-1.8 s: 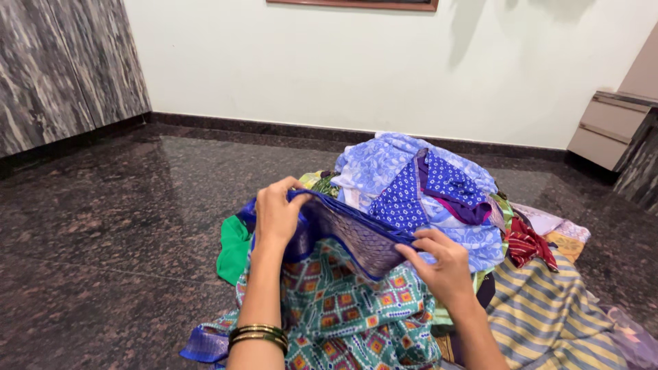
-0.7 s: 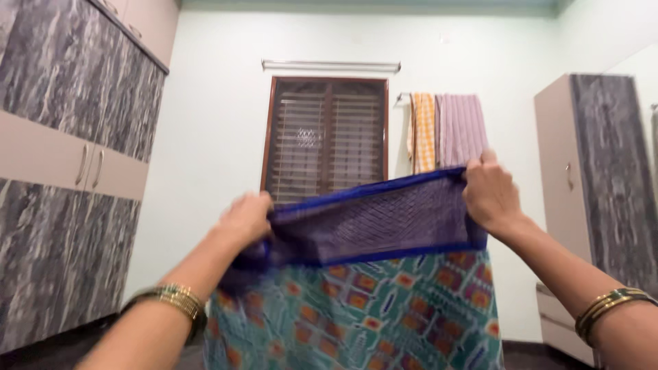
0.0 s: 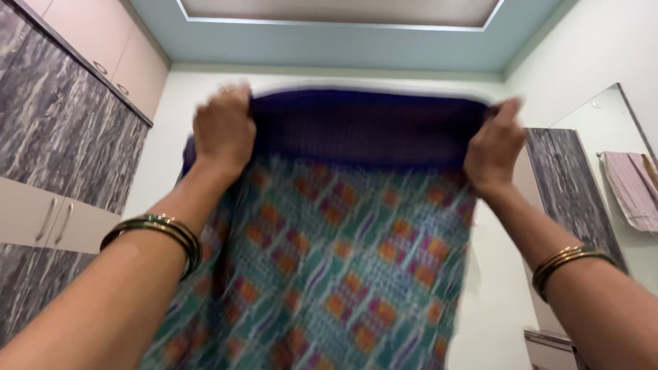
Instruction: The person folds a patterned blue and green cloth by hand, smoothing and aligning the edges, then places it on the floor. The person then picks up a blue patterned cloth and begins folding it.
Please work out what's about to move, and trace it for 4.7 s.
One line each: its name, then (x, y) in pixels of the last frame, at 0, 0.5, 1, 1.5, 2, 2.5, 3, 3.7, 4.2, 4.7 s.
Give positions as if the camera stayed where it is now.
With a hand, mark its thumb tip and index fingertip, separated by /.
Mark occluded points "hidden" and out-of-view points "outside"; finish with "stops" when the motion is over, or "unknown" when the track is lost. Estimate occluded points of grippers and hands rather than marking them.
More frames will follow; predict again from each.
teal patterned saree with blue border: (334, 247) (351, 261) (349, 246) (332, 265) (340, 313) outside outside outside outside outside
left hand: (237, 113)/(243, 103) (258, 157)/(260, 145) (256, 148)/(260, 135) (245, 175)/(243, 165) (255, 240)/(250, 225) outside outside outside outside outside
right hand: (491, 120)/(493, 117) (481, 128)/(489, 116) (478, 126)/(480, 116) (440, 150)/(446, 151) (450, 222)/(459, 222) outside outside outside outside outside

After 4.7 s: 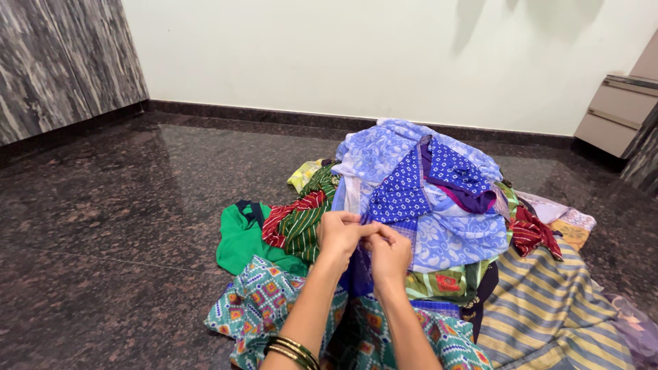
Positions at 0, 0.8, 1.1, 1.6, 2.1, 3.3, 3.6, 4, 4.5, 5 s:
teal patterned saree with blue border: (293, 308) (349, 301) (324, 307) (341, 310) (338, 313) stops
left hand: (371, 226)/(358, 221) (387, 198)/(398, 183) (340, 205)/(345, 194) (318, 182)/(321, 174) (308, 181)/(308, 172) (319, 185)/(318, 175) stops
right hand: (369, 231)/(362, 226) (301, 287)/(299, 285) (310, 304)/(334, 279) (426, 279)/(417, 278) (393, 272)/(397, 245) (399, 262)/(404, 256) (398, 267)/(406, 263) (414, 251)/(415, 252) (402, 261)/(414, 256) (399, 266)/(408, 257)

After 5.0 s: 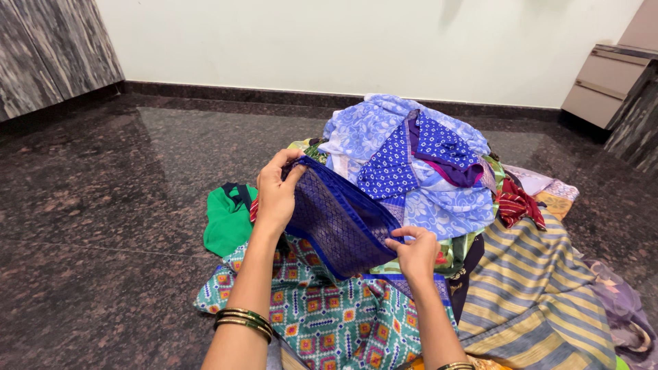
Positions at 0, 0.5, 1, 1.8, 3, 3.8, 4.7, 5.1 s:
teal patterned saree with blue border: (329, 293) (330, 293) (331, 293) (330, 297) outside outside outside outside
left hand: (303, 166)/(301, 155) (299, 166)/(298, 156) (299, 167)/(297, 157) (294, 172)/(291, 162) outside outside unknown
right hand: (387, 241)/(396, 232) (396, 232)/(403, 235) (395, 234)/(401, 218) (404, 234)/(412, 231) outside outside unknown

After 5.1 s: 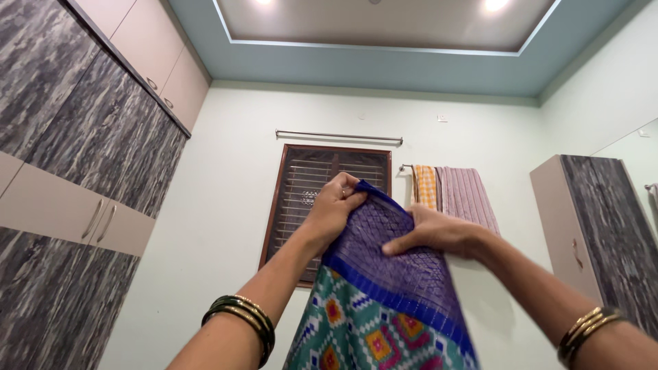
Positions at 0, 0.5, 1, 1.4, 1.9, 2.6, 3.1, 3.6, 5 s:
teal patterned saree with blue border: (380, 303) (399, 287) (412, 290) (425, 290) (414, 359) outside outside outside outside
left hand: (361, 192)/(362, 190) (352, 292)/(331, 269) (342, 329)/(338, 306) (370, 330)/(377, 337) (308, 360)/(311, 353) outside (299, 306)/(301, 316) (280, 307)/(285, 314) (311, 326)/(316, 330)
right hand: (378, 246)/(382, 241) (389, 202)/(419, 184) (409, 198)/(443, 186) (406, 202)/(439, 187) (460, 275)/(443, 260) outside outside (412, 349)/(394, 362) (437, 310)/(433, 319)

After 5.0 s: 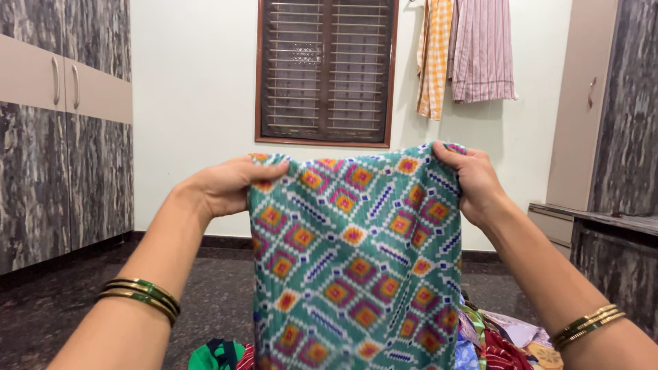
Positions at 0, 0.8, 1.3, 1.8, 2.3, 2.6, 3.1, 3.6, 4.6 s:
teal patterned saree with blue border: (355, 262) (352, 258) (370, 264) (363, 254) (348, 255) (350, 268) (325, 280) (263, 286) (76, 293)
left hand: (292, 166)/(300, 171) (295, 189)/(305, 167) (309, 210)/(312, 183) (295, 182)/(297, 173) (282, 151)/(287, 157) (277, 148)/(270, 147) (256, 158)/(245, 139) (194, 145)/(190, 131) outside
right hand: (437, 144)/(430, 154) (448, 152)/(438, 153) (457, 154)/(450, 157) (432, 168)/(424, 167) (431, 177)/(426, 171) (429, 161)/(422, 166) (409, 171)/(403, 170) (355, 164)/(353, 171) (170, 193)/(174, 203)

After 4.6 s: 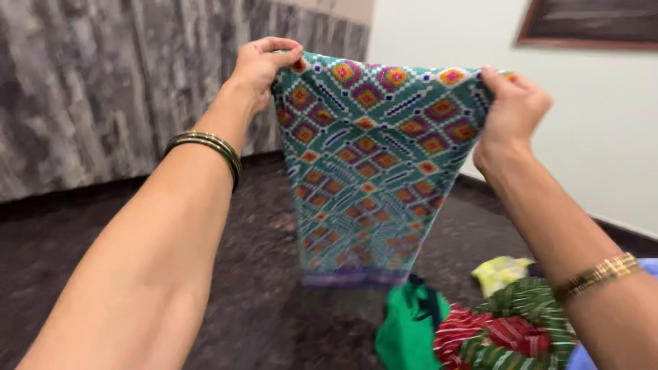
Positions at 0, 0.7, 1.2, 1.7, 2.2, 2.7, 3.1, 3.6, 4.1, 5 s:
teal patterned saree with blue border: (370, 164) (250, 364) (258, 354) outside outside outside outside outside outside outside
left hand: (297, 55)/(296, 54) (116, 366)/(105, 359) outside outside outside outside outside outside outside outside
right hand: (481, 76)/(484, 90) outside (357, 323)/(365, 319) (376, 368)/outside (367, 344)/(376, 334) (368, 334)/(384, 335) (342, 355)/(359, 318) (277, 366)/(275, 329) (347, 329)/(354, 300) (392, 339)/(390, 331)

